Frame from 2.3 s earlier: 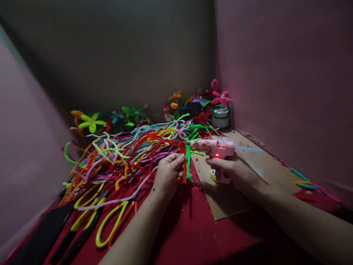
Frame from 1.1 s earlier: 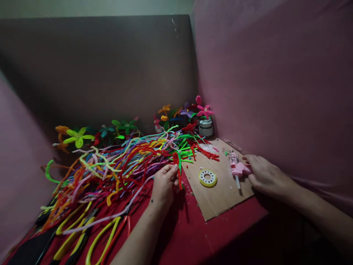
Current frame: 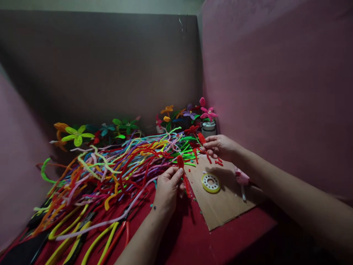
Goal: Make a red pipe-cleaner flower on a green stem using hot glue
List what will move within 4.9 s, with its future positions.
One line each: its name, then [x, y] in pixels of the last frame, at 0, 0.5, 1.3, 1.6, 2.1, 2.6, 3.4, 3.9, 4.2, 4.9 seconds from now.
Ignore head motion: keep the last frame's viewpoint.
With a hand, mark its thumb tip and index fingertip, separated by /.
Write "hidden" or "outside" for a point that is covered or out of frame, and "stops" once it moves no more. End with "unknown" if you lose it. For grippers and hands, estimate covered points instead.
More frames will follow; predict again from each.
red pipe-cleaner petal: [181, 163] [176, 161] [180, 161] [182, 161] [189, 166] stops
red pipe-cleaner petal: [202, 140] [201, 151] [199, 159] [202, 183] [200, 184] [200, 183] [197, 162] stops
left hand: [185, 168]/[183, 175] [181, 166]/[180, 169] [185, 168]/[183, 168] [187, 168]/[188, 167] [191, 172]/[194, 170] [190, 171]/[194, 168] [190, 170]/[191, 177] [191, 171]/[190, 180] stops
right hand: [203, 146]/[204, 146] [196, 156]/[191, 158] [195, 164]/[194, 170] [191, 177]/[192, 185] [192, 178]/[191, 184] [192, 173]/[190, 180] [194, 166]/[195, 168] stops

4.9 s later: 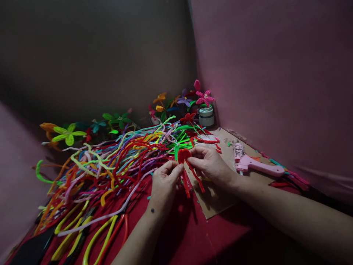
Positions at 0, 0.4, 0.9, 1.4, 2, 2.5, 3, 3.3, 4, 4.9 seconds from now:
red pipe-cleaner petal: [181, 158] [181, 158] [181, 158] [180, 158] [179, 157] [178, 160] [173, 167] stops
red pipe-cleaner petal: [186, 155] [186, 155] [185, 156] [184, 155] [183, 155] [182, 158] [175, 165] stops
left hand: [185, 164]/[184, 174] [185, 165]/[185, 173] [185, 165]/[185, 174] [185, 164]/[184, 174] [182, 163]/[184, 171] [175, 158]/[172, 155] [171, 161]/[170, 161] stops
right hand: [187, 160]/[187, 160] [187, 161]/[187, 161] [185, 161]/[185, 160] [184, 159]/[184, 163] [183, 165]/[183, 171] [183, 170]/[185, 174] [182, 177]/[184, 182] [180, 177]/[185, 183] [178, 177]/[186, 182] [179, 172]/[182, 181]

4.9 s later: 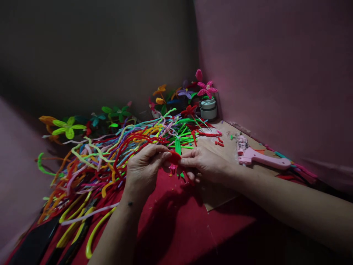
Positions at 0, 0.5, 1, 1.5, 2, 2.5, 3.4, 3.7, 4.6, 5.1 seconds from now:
red pipe-cleaner petal: [174, 159] [175, 158] [175, 150] [177, 152] [177, 148] [178, 152] [177, 155] [178, 156] [177, 153] [177, 158]
red pipe-cleaner petal: [176, 157] [176, 156] [177, 150] [179, 151] [179, 147] [180, 151] [179, 154] [180, 154] [179, 151] [179, 156]
left hand: [171, 154]/[171, 154] [173, 153]/[172, 153] [160, 146]/[159, 154] [171, 151]/[171, 151] [167, 148]/[166, 144] [172, 153]/[172, 148] [170, 154]/[176, 153] [171, 154]/[177, 156] [173, 150]/[170, 145] [172, 154]/[172, 154]
right hand: [179, 165]/[182, 173] [175, 161]/[180, 172] [185, 152]/[183, 162] [188, 155]/[181, 156] [188, 151]/[183, 157] [188, 156]/[183, 167] [185, 162]/[188, 164] [187, 165]/[190, 167] [183, 163]/[188, 165] [184, 169]/[187, 171]

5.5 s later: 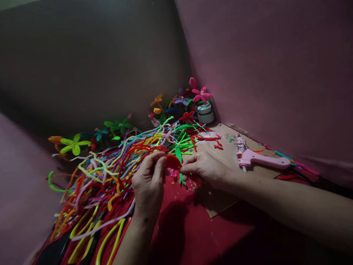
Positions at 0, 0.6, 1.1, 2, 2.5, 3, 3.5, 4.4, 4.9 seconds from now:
red pipe-cleaner petal: [173, 163] [174, 153] [173, 156] [184, 166] [176, 158] [178, 159] [179, 155] [176, 159] [175, 157]
red pipe-cleaner petal: [175, 160] [176, 151] [175, 154] [186, 164] [178, 156] [180, 157] [181, 153] [178, 157] [177, 155]
left hand: [165, 158]/[164, 155] [181, 163]/[179, 164] [184, 167]/[181, 164] [190, 173]/[182, 182] [184, 167]/[180, 175] [178, 166]/[178, 173] [171, 165]/[172, 167] [171, 166]/[171, 165] [175, 166]/[176, 163]

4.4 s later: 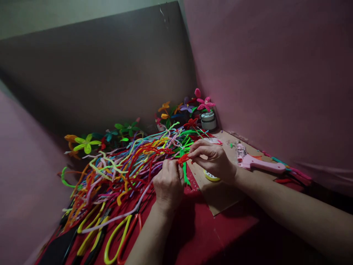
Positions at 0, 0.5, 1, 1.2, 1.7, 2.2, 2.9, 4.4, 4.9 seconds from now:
red pipe-cleaner petal: [184, 159] [184, 157] [184, 160] [183, 160] [189, 161] [182, 164] [187, 168] stops
red pipe-cleaner petal: [185, 158] [185, 155] [185, 159] [184, 158] [191, 159] [184, 163] [188, 166] [191, 167] [190, 169]
red pipe-cleaner petal: hidden hidden hidden hidden hidden hidden [192, 135] [191, 163] [187, 165]
left hand: [178, 165]/[178, 165] [183, 165]/[184, 163] [184, 166]/[184, 166] [173, 161]/[174, 161] [188, 167]/[188, 176] [180, 170]/[179, 170] [182, 163]/[183, 163] [197, 170]/[195, 177] [197, 175]/[190, 182]
right hand: [192, 157]/[190, 160] [194, 158]/[188, 162] [190, 164]/[186, 168] [194, 158]/[189, 162] [198, 146]/[192, 142] [204, 144]/[204, 141] [196, 140]/[197, 140] [188, 159]/[192, 167] [187, 160]/[192, 169]

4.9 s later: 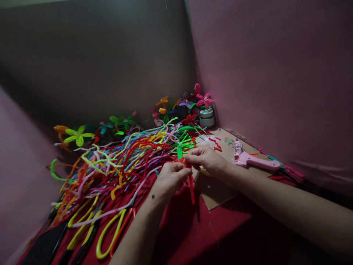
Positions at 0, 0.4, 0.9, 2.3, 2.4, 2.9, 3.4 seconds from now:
red pipe-cleaner petal: [188, 164] [188, 162] [185, 160] [191, 159] stops
red pipe-cleaner petal: [185, 160] [194, 141] hidden [193, 165] [194, 163] [194, 169] [195, 168]
left hand: [194, 170]/[187, 177] [194, 169]/[191, 174] [190, 166]/[190, 171] [199, 165]/[193, 159] [199, 166]/[193, 159] [196, 166]/[191, 163] [197, 165]/[193, 165]
right hand: [185, 154]/[189, 164] [193, 137]/[194, 137] unknown

